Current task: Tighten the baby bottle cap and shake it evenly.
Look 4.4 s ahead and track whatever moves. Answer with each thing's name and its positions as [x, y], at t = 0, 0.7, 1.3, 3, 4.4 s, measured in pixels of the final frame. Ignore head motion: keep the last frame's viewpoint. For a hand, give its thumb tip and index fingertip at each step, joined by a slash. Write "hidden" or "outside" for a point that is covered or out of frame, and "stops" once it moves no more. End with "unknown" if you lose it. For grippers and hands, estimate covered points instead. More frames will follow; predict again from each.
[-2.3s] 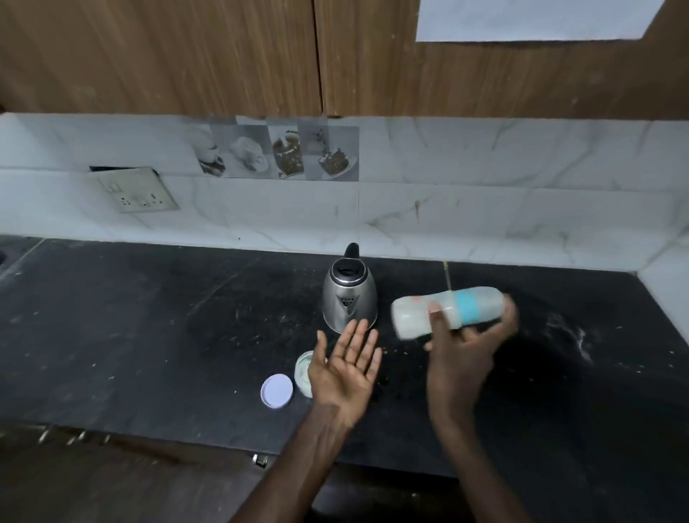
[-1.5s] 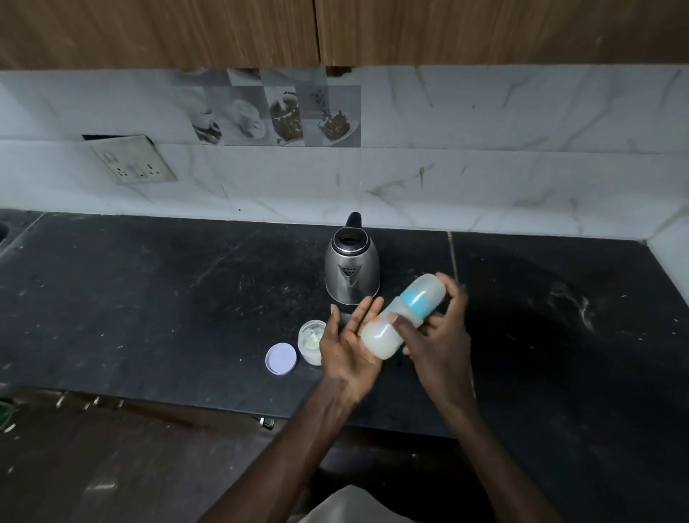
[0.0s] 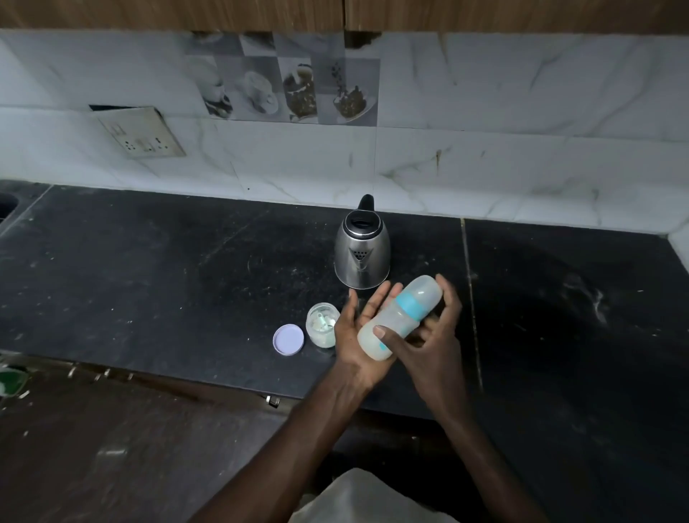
baby bottle with blue collar: [401, 316] [413, 292] [400, 311] [448, 290] [402, 322]
right hand: [375, 336]/[432, 274] [404, 293]/[457, 247] [392, 323]/[418, 260] [429, 289]/[493, 257] [382, 340]/[429, 272]

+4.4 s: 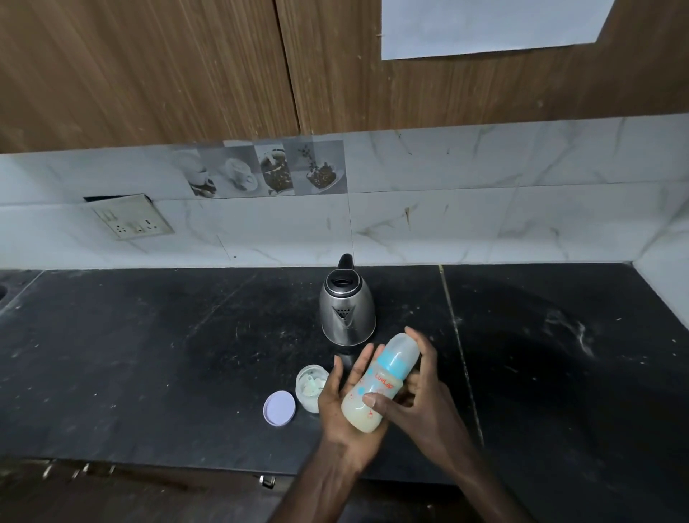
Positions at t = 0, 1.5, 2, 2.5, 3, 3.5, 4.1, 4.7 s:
baby bottle with blue collar: [380, 382] [484, 327] [466, 310] [445, 289] [426, 300] [428, 300] [361, 363] [400, 330]
left hand: [352, 357]/[382, 354] [336, 361]/[364, 358] [341, 358]/[369, 355] [335, 349]/[363, 345] [337, 348]/[366, 347] [333, 347]/[362, 345] [337, 354]/[372, 353] [337, 350]/[368, 348]
right hand: [362, 402]/[401, 329] [446, 331]/[527, 304] unknown

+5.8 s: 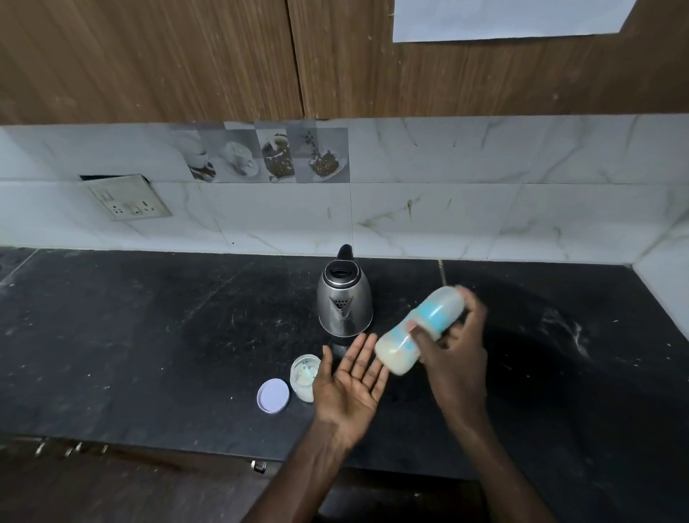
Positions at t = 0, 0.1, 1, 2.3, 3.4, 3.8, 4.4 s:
baby bottle with blue collar: [420, 330] [453, 320] [401, 339] [412, 349] [395, 356] [379, 389] [380, 388]
left hand: [336, 344]/[371, 342] [334, 344]/[368, 341] [328, 346]/[362, 345] [317, 346]/[351, 342] [329, 345]/[359, 345] [374, 403]/[384, 386] [396, 412]/[388, 381]
right hand: [414, 325]/[458, 289] [442, 312]/[491, 299] [401, 328]/[436, 313] [400, 342]/[449, 328] [391, 344]/[422, 327] [373, 388]/[399, 339] [380, 395]/[380, 342]

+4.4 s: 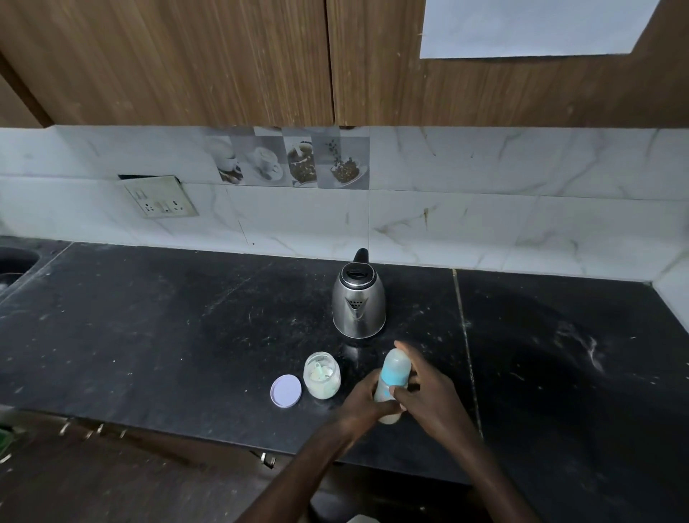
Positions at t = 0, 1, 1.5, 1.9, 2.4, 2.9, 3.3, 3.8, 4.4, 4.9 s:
baby bottle with blue collar: [392, 384] [367, 359] [376, 369] [374, 373] [369, 375] [366, 372] [364, 370] [364, 371] [362, 372] hidden
round lilac lid: [285, 390] [285, 390] [285, 390] [285, 390] [285, 390] [285, 390] [285, 390] [285, 390] [285, 390] [278, 353]
left hand: [407, 408]/[400, 379] [378, 375]/[373, 373] [388, 384]/[381, 375] [380, 390]/[376, 381] [377, 387]/[372, 380] [374, 383]/[372, 379] [376, 378]/[372, 377] [372, 379]/[370, 382] [293, 384]/[284, 341] [291, 367]/[273, 344]
right hand: [392, 391]/[394, 339] [356, 366]/[372, 341] [368, 377]/[375, 350] [385, 376]/[365, 358] [370, 381]/[363, 354] [366, 371]/[375, 359] [366, 367]/[374, 359] [368, 367]/[373, 363] [362, 363]/[384, 341] [349, 353]/[354, 336]

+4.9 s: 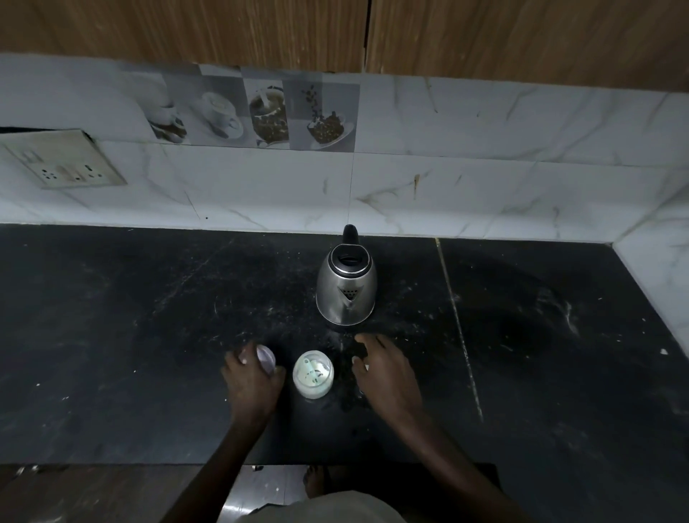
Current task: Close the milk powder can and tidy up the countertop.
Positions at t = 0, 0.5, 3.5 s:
round lilac lid: [263, 358] [315, 352] [323, 346]
small milk powder jar: [313, 374] [312, 374] [324, 363]
left hand: [281, 372]/[255, 347] [331, 374]/[311, 341] [338, 376]/[320, 334]
right hand: [355, 358]/[358, 336] [314, 372]/[316, 334] [370, 368]/[371, 335]

